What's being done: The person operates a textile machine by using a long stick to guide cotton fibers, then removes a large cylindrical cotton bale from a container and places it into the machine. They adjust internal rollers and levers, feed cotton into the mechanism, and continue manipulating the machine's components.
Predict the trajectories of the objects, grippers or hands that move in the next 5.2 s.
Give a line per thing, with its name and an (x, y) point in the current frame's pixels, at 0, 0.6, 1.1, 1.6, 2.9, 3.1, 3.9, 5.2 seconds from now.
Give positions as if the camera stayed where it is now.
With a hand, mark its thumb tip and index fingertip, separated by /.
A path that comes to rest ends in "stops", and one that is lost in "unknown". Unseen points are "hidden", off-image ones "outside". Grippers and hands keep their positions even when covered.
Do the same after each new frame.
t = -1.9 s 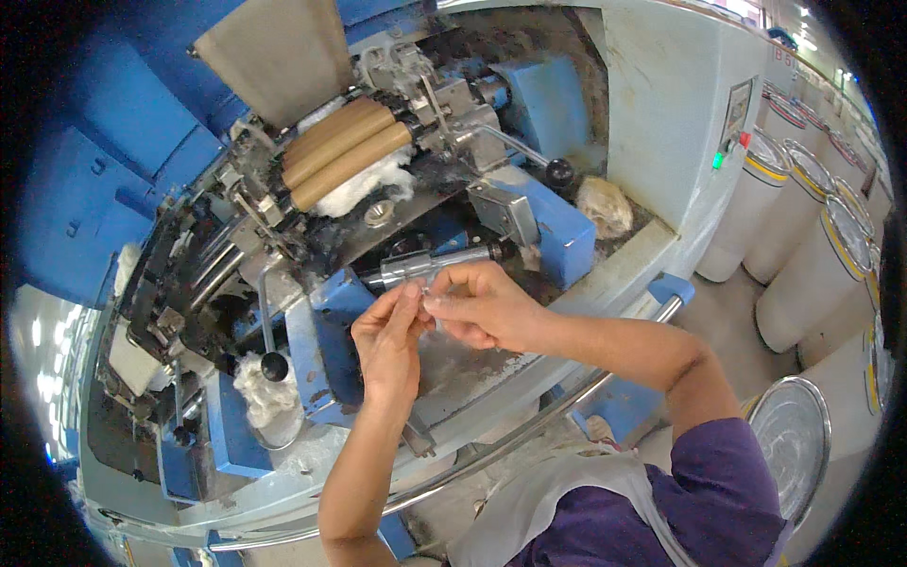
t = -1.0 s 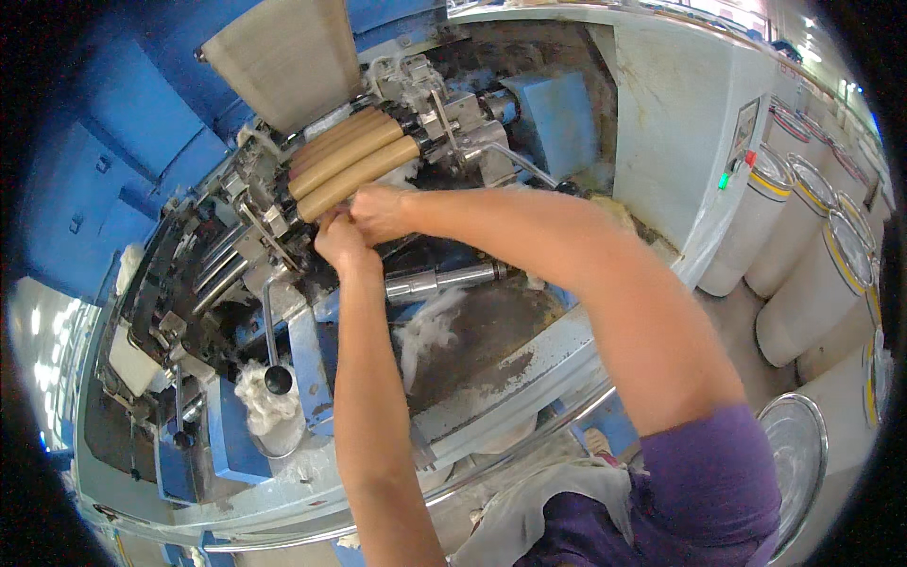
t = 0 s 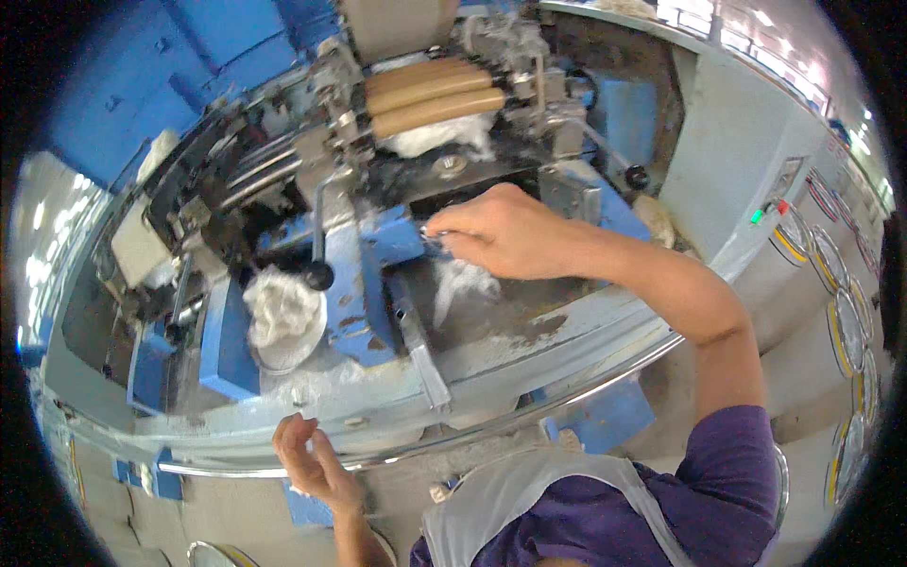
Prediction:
large white cotton wad: (439, 137) (439, 137) (439, 137) (439, 137) (423, 138) (421, 139) (424, 137) (560, 321)
small cotton tuft: hidden hidden (472, 138) (483, 184) hidden hidden hidden hidden
left hand: (318, 434)/(302, 418) (303, 440)/(291, 444) (295, 442)/(284, 439) (297, 441)/(285, 439) (297, 441)/(300, 457) (297, 440)/(301, 464) (291, 438)/(297, 466) (432, 369)/(396, 316)
right hand: (448, 245)/(437, 236) (364, 251)/(373, 222) (469, 150)/(481, 145) (503, 179)/(497, 181) (448, 122)/(452, 114) (447, 119)/(451, 112) (442, 119)/(447, 112) (584, 291)/(566, 252)

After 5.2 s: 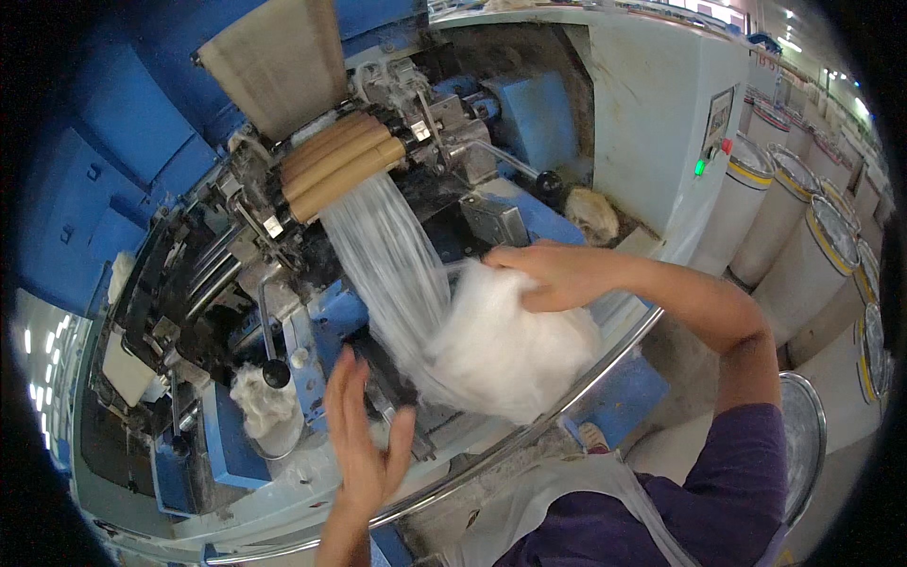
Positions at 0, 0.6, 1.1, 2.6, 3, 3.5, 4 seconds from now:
large white cotton wad: (507, 347) (493, 354) (490, 366) hidden hidden hidden hidden
white cotton sliver strand: (383, 255) (383, 223) (369, 219) (369, 231) stops
metal roller pressure arm: (249, 164) (249, 164) (249, 164) (249, 164) (249, 164) (241, 187) (245, 175)
left hand: (404, 421)/(358, 382) (455, 323)/(449, 305) (385, 232)/(400, 244) outside (199, 166)/(210, 157) (225, 166)/(237, 165) (184, 153)/(176, 142)
right hand: (529, 308)/(502, 275) (414, 288)/(430, 281) (420, 326)/(428, 318) (542, 145)/(522, 129) (376, 65)/(366, 70) (368, 78)/(369, 89) (361, 169)/(346, 163)

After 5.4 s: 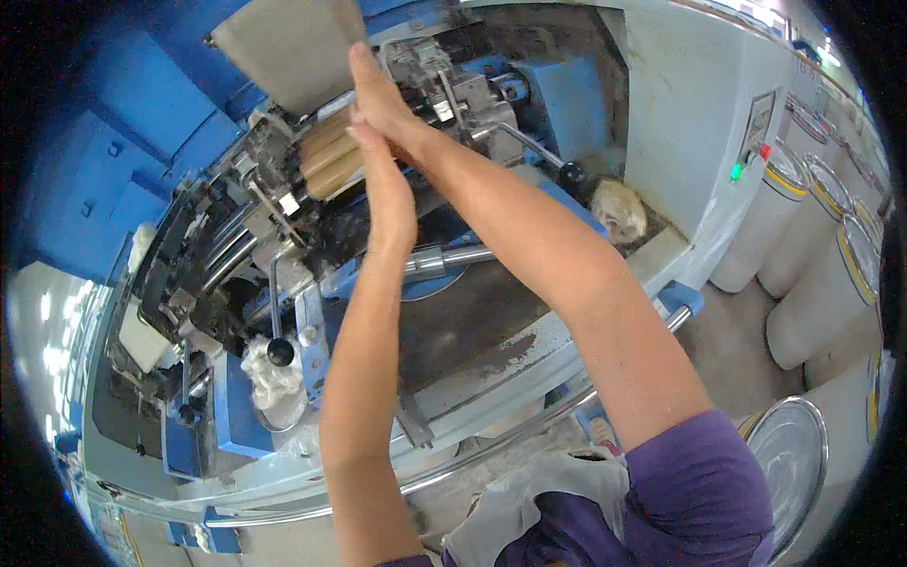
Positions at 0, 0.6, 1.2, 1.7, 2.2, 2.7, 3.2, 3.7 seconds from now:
white cotton sliver strand: hidden (340, 192) (361, 180) (369, 182) (347, 192) (371, 189) (394, 215) (393, 212)
hinged metal cover plate: (412, 418) (412, 418) (412, 418) (412, 418) (412, 418) (412, 418) (412, 418) (414, 378)
left hand: (340, 125)/(367, 96) (280, 171)/(294, 153) (322, 180)/(332, 166) (321, 186)/(327, 174) (327, 184)/(348, 171) (372, 203)/(387, 207) (421, 272)/(421, 286) (411, 404)/(427, 385)
right hand: (347, 55)/(348, 67) (361, 203)/(357, 197) (387, 161)/(387, 155) (396, 168)/(392, 170) (378, 199)/(380, 194) (399, 170)/(396, 172) (376, 197)/(391, 198) (367, 187)/(384, 190)

